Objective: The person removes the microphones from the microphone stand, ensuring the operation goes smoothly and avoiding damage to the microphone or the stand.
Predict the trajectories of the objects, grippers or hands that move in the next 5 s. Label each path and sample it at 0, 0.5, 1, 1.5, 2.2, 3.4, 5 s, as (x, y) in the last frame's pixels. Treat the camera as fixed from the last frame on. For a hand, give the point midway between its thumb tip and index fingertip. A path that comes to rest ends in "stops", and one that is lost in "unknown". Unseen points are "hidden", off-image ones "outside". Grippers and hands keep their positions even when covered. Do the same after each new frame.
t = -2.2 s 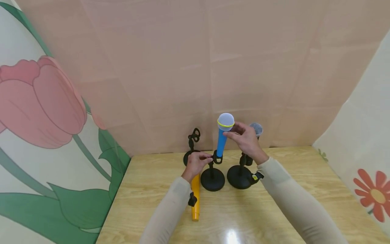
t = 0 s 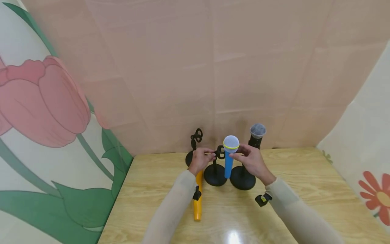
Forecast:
blue toy microphone: (230, 157) (229, 167) (227, 178) (225, 185) (222, 191) stops
black microphone stand with round base: (215, 166) (216, 163) (216, 160) (216, 157) (217, 152) stops
left hand: (223, 153) (223, 151) (222, 148) (221, 146) (224, 142) (224, 142) (219, 154)
right hand: (238, 150) (238, 159) (236, 168) (232, 175) (228, 181) stops

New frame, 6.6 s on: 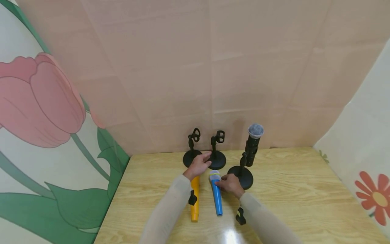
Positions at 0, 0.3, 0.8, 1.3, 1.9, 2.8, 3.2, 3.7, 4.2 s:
blue toy microphone: (217, 192) (217, 192) (218, 193) (223, 203) stops
left hand: (219, 156) (219, 157) (220, 157) (222, 158) (228, 157) (239, 154) (245, 154) (251, 154) (253, 154)
right hand: (226, 182) (225, 183) (226, 182) (230, 180) (234, 175) (255, 164) (263, 154) (266, 144) (264, 140)

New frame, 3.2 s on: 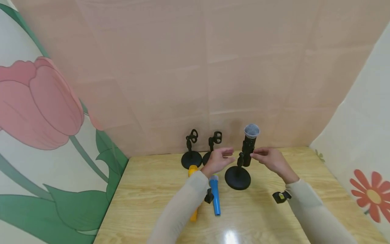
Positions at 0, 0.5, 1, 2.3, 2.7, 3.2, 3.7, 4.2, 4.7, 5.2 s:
right hand: (259, 154) (262, 144) (261, 140) (261, 146) (261, 148) (259, 146) stops

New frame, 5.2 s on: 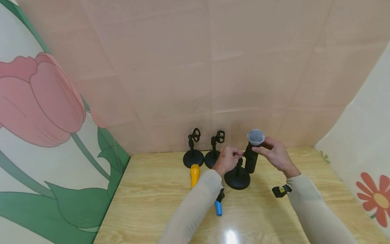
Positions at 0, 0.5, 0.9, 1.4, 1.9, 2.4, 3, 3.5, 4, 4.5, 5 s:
black microphone with silver mesh head: (252, 151) (252, 151) (253, 151) (253, 150) (253, 149) (253, 148) (254, 147) (255, 147) (255, 145) (255, 143) (255, 140)
right hand: (261, 145) (261, 145) (262, 144) (262, 143) (262, 142) (262, 141) (262, 140) (263, 138) (264, 136) (264, 134) (265, 132)

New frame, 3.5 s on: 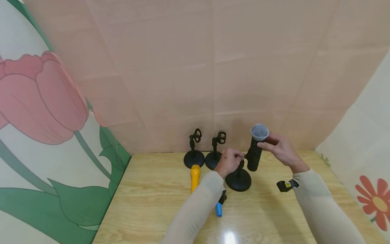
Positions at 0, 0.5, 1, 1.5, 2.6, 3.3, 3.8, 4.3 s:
black microphone with silver mesh head: (255, 148) (256, 146) (256, 143) (256, 141) (260, 136) (262, 131) (262, 129) hidden
right hand: (264, 139) (265, 137) (265, 136) (265, 133) (269, 128) (274, 123) (274, 121) unknown

